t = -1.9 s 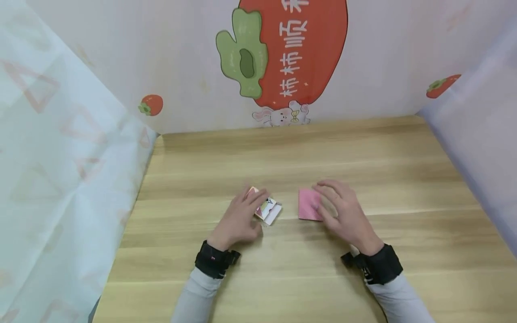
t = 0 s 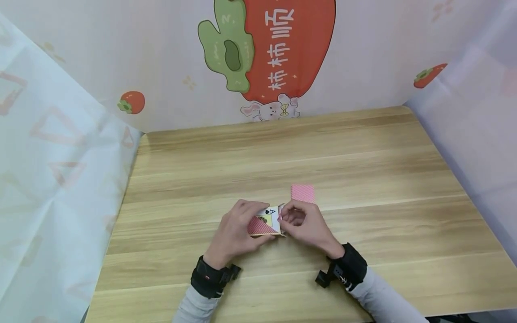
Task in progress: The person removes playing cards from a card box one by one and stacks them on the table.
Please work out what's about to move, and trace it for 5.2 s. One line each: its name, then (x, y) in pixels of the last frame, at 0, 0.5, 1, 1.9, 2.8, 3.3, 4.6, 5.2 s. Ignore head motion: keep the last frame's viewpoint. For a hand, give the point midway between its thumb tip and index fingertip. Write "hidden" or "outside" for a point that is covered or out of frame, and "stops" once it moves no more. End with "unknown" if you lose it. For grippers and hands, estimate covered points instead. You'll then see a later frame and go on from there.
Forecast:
red-backed playing card: hidden (280, 217) (287, 207) (306, 194) (304, 197) (310, 199) stops
red-backed playing card: hidden hidden hidden hidden hidden hidden (281, 216) (294, 202)
right hand: (277, 222) (278, 221) (293, 206) (305, 185) (302, 187) (290, 195) (277, 223) (299, 196)

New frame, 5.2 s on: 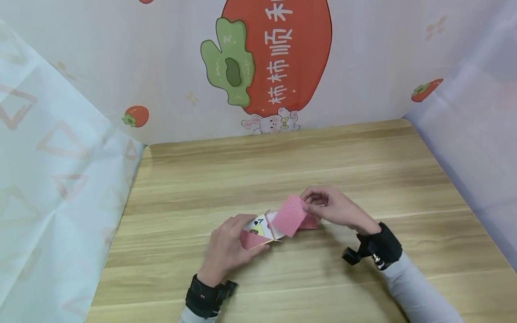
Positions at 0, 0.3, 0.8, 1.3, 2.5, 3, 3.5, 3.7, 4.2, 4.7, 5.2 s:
playing card box: (257, 231) (260, 232) (261, 233) (261, 232) (263, 236) (263, 238) (262, 238) (264, 239) (262, 237) (259, 233) (260, 232)
red-backed playing card: (291, 215) (305, 207) (303, 210) (301, 211) (303, 207) stops
red-backed playing card: hidden hidden hidden hidden hidden hidden hidden hidden (280, 230) (284, 220) (304, 205)
left hand: (258, 234) (260, 235) (261, 235) (261, 236) (263, 239) (266, 241) (266, 240) (268, 242) (265, 240) (260, 235) (260, 234)
right hand: (298, 207) (305, 194) (303, 199) (302, 200) (295, 201) (274, 237) (275, 238) (276, 238) (277, 237) (291, 216) (306, 194)

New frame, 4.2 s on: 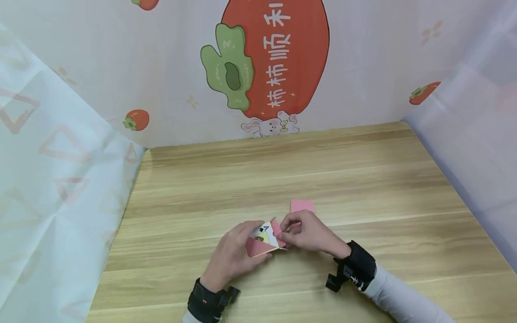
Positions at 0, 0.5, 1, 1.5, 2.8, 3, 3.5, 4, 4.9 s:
red-backed playing card: (278, 231) (282, 222) (302, 207) stops
red-backed playing card: hidden hidden hidden hidden hidden hidden hidden (276, 231) (284, 221)
right hand: (276, 239) (290, 219) (305, 197) (304, 202) (294, 207) (281, 222) (273, 237) (274, 238) (295, 214)

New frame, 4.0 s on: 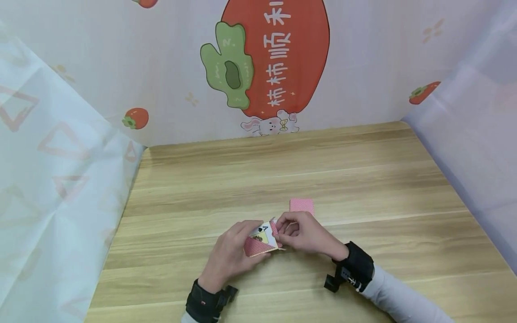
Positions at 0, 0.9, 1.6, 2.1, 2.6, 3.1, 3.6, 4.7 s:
red-backed playing card: (275, 231) (284, 220) (302, 210) (301, 213) (301, 214) (301, 214) (301, 208) (301, 208)
right hand: (273, 237) (294, 213) (304, 197) (302, 200) (302, 201) (301, 201) (291, 207) (274, 240)

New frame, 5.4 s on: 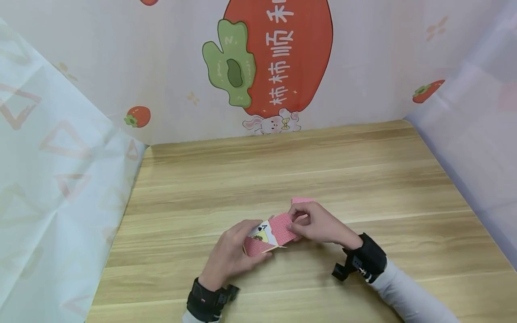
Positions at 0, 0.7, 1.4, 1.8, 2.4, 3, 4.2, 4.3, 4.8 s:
red-backed playing card: (283, 229) (300, 209) (304, 212) (305, 212) (305, 212) stops
right hand: (285, 229) (303, 199) (304, 202) (304, 202) (304, 201) (298, 201) (275, 239) stops

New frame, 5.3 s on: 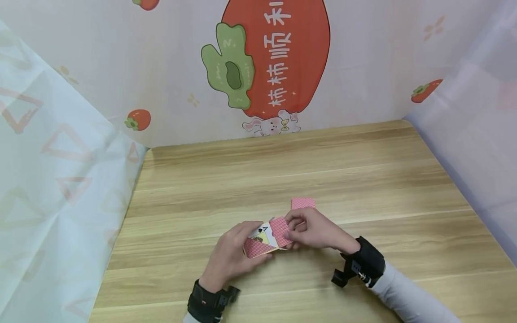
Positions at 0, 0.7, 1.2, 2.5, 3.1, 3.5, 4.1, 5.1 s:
red-backed playing card: (281, 231) (286, 220) (299, 203) (303, 211) (303, 205) stops
right hand: (281, 235) (292, 216) (304, 196) (304, 201) (305, 198) (295, 203) (276, 236) (279, 235)

